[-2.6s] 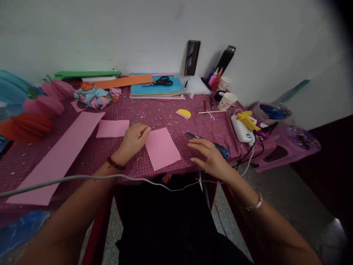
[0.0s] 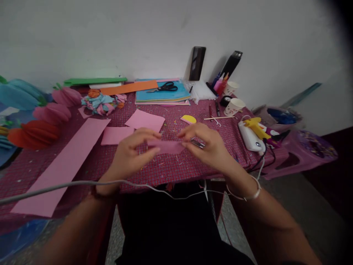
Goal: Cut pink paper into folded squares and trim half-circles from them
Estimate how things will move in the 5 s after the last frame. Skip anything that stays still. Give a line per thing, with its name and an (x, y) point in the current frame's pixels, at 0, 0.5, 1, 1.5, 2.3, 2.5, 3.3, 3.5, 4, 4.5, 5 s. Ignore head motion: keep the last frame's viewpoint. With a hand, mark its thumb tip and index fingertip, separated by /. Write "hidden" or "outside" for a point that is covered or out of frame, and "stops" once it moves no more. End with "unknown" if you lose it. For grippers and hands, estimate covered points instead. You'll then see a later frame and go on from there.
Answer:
pink paper sheet: (166, 146) (174, 170) (174, 168) (172, 173) (172, 175) (172, 176) (174, 176) (173, 174) (178, 166) stops
blue and black utility knife: (219, 155) (219, 155) (219, 155) (219, 155) (219, 155) (219, 155) (219, 155) (219, 155) (219, 155) (215, 159) (213, 171)
left hand: (159, 151)/(162, 143) (168, 186)/(167, 175) (160, 167)/(163, 163) (160, 168)/(164, 166) (159, 167)/(157, 160) (161, 169)/(161, 161) (161, 166)/(163, 165) (160, 165)/(163, 164) (167, 167)/(179, 168) (178, 160)/(177, 166) (180, 168)/(175, 170)
right hand: (184, 145)/(185, 147) (190, 178)/(189, 179) (187, 169)/(184, 162) (186, 167)/(184, 170) (187, 165)/(183, 166) (187, 165)/(184, 167) (187, 168)/(183, 169) (186, 166)/(183, 168) (194, 163)/(189, 163) (223, 165)/(217, 156) (224, 178)/(218, 168)

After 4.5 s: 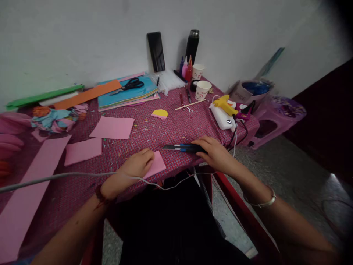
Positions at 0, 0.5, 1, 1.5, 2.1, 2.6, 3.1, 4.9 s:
pink paper sheet: (155, 164) (154, 162) (154, 166) (156, 165) (156, 167) (155, 167) (156, 167) (82, 159)
blue and black utility knife: (189, 148) (188, 160) (182, 163) (182, 165) (177, 169) (173, 173) (168, 176) (192, 137)
left hand: (152, 159)/(153, 165) (157, 166)/(154, 168) (158, 157)/(154, 158) (156, 158)/(155, 159) (155, 155)/(154, 157) (156, 154)/(154, 157) (156, 155)/(154, 158) (86, 143)/(88, 131)
right hand: (197, 152)/(190, 145) (199, 164)/(192, 156) (190, 166)/(181, 159) (189, 169)/(180, 162) (185, 173)/(174, 165) (181, 177)/(171, 169) (176, 180)/(164, 173) (183, 146)/(177, 141)

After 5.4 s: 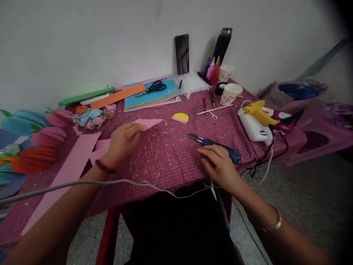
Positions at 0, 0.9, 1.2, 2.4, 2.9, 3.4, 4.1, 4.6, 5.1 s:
pink paper sheet: (146, 124) (169, 177) (164, 168) (168, 159) (168, 161) (168, 162) (167, 164) (167, 166) (165, 163)
left hand: (140, 132)/(145, 130) (151, 199)/(161, 198) (152, 176)/(154, 176) (155, 176)/(153, 156) unknown
right hand: (204, 159)/(197, 151) (188, 179)/(180, 179) (182, 172)/(182, 177) (189, 164)/(183, 158) (188, 164)/(181, 167) (186, 163)/(181, 166) (186, 168)/(180, 169) (185, 168)/(179, 167) (182, 165)/(177, 167)

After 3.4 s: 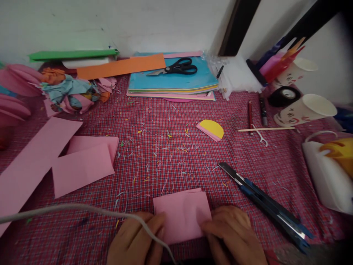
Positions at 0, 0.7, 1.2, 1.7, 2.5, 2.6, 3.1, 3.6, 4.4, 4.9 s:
pink paper sheet: (183, 216) (179, 215) (179, 215) (177, 213) (176, 221) (176, 221) (177, 221) (176, 219) (178, 208) (175, 214)
left hand: (155, 227)/(162, 218) (149, 231)/(160, 222) unknown
right hand: (214, 226)/(206, 232) (207, 226)/(199, 227) (205, 223)/(196, 223) (204, 222)/(195, 224) (202, 224)/(195, 228) (201, 223)/(194, 228) (201, 224)/(192, 227) (199, 223)/(191, 225) (199, 220)/(193, 222) (196, 221)/(191, 211)

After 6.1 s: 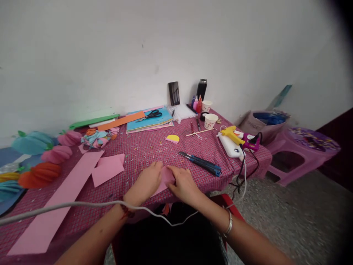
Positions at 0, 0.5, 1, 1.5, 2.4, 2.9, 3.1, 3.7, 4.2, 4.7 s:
blue and black utility knife: (202, 163) (202, 163) (202, 163) (202, 163) (194, 160) (190, 180) (190, 182) (190, 186) (189, 188) (188, 188)
left hand: (157, 172)/(162, 170) (161, 171)/(165, 161) (159, 170)/(164, 161) (162, 171)/(166, 162) (163, 173)/(166, 175) (163, 174)/(166, 175) (162, 173)/(166, 167) (168, 174)/(175, 174) (166, 186)/(176, 180) (166, 186)/(176, 180)
right hand: (167, 183)/(166, 167) (171, 181)/(166, 174) (174, 177)/(168, 171) (170, 180)/(166, 175) (197, 165)/(195, 157) (196, 184)/(187, 176) (194, 185)/(185, 178) (197, 189)/(188, 184) (194, 192)/(187, 187) (192, 194)/(185, 187)

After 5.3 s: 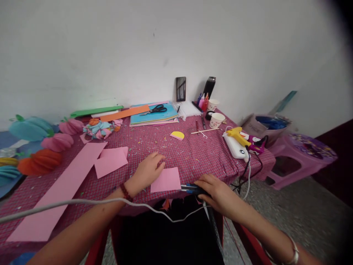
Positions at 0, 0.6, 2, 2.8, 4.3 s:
pink paper sheet: (166, 180) (165, 192) (173, 170) (173, 171) (170, 171)
blue and black utility knife: (195, 189) (198, 189) (195, 171) (190, 175) (189, 182)
left hand: (164, 162)/(166, 161) (162, 177)/(160, 181) (175, 183)/(178, 163) (174, 180)/(178, 163) (169, 162)/(170, 151)
right hand: (200, 194)/(193, 186) (200, 193)/(193, 185) (199, 174)/(192, 169) (193, 179)/(186, 174) (195, 183)/(188, 177)

